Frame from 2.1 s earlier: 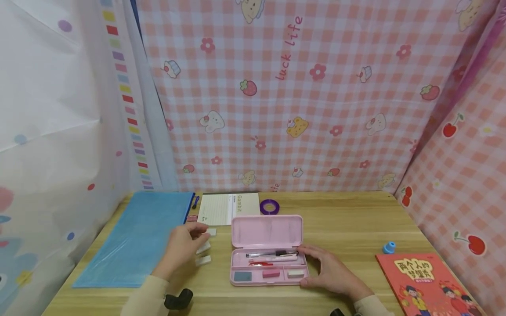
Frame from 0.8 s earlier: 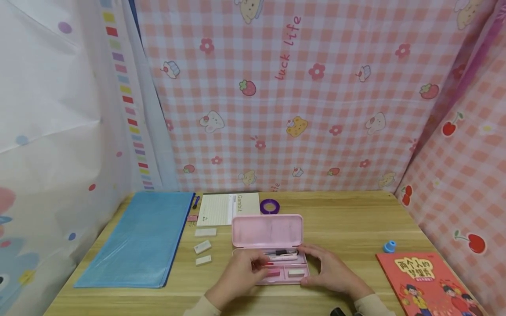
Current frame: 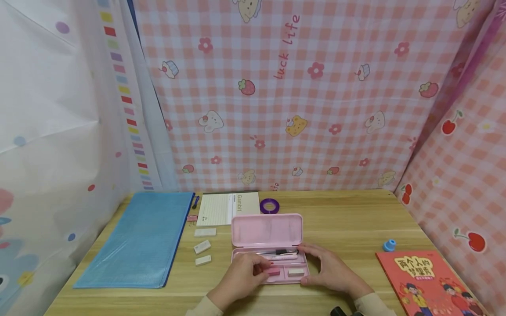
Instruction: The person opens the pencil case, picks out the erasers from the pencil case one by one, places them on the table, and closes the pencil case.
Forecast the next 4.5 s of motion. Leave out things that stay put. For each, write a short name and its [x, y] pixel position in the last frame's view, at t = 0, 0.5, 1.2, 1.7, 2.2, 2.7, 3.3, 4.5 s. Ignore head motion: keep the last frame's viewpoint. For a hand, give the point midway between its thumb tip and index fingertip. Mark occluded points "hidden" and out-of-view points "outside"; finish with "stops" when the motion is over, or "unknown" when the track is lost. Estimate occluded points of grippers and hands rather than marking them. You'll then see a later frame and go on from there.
pink eraser: [273, 272] [273, 273] [271, 273] [262, 265] [234, 262] [210, 262] [198, 270] [195, 272]
left hand: [269, 265] [269, 266] [268, 264] [258, 258] [231, 254] [207, 256] [196, 261] [195, 263]

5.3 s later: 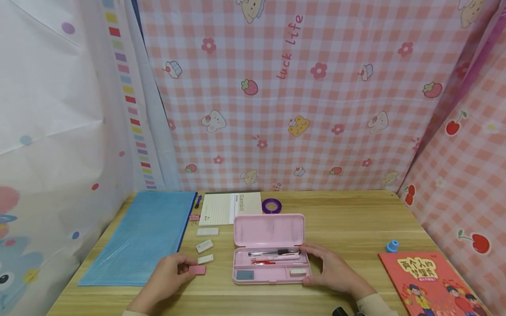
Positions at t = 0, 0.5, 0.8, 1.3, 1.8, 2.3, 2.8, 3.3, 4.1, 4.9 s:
left hand: [199, 264] [198, 266] [198, 266] [204, 259] [226, 261] [246, 268] [248, 270] stops

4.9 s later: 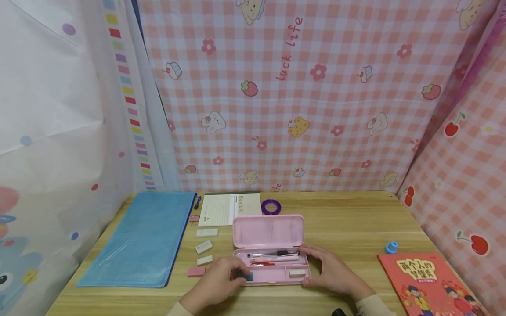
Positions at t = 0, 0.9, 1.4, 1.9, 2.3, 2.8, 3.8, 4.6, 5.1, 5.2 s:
blue eraser: [246, 276] [245, 275] [237, 269] [212, 257] [189, 255] [187, 258] [190, 259] stops
left hand: [248, 272] [247, 269] [238, 261] [214, 249] [192, 246] [191, 249] [195, 250] stops

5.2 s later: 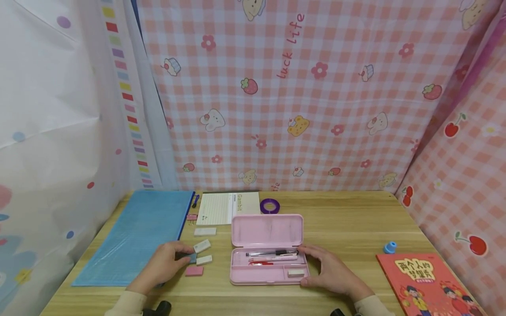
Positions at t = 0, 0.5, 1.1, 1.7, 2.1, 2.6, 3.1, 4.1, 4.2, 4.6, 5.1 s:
white eraser: [296, 273] [296, 273] [296, 273] [296, 273] [296, 273] [296, 273] [297, 273] [296, 273] [296, 273] [294, 271] [283, 268]
left hand: [195, 251] [195, 249] [224, 246] [267, 255] [284, 262] [291, 266] [292, 267] [292, 266] [292, 266] [289, 264] [278, 261]

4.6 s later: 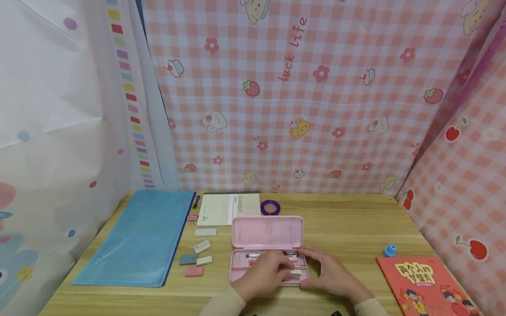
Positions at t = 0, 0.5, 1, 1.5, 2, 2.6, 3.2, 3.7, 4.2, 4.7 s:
white eraser: [294, 273] [283, 269] [239, 270] [206, 275] [201, 280] stops
left hand: [289, 266] [278, 262] [236, 264] [208, 269] [203, 272] [201, 275] [201, 273] [199, 276] [199, 275] [202, 258]

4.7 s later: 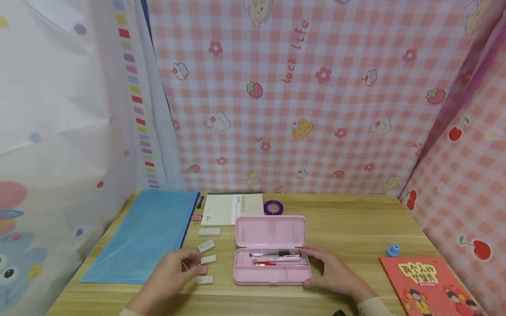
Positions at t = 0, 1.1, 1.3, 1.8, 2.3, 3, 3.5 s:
pink pencil case: [272, 254] [272, 254] [272, 254] [273, 257] [274, 264] [274, 265] hidden
left hand: [206, 257] [241, 222] [242, 223] [241, 229] [244, 249] [247, 253] unknown
right hand: [297, 260] [302, 227] [301, 227] [302, 231] [303, 249] [295, 253] unknown

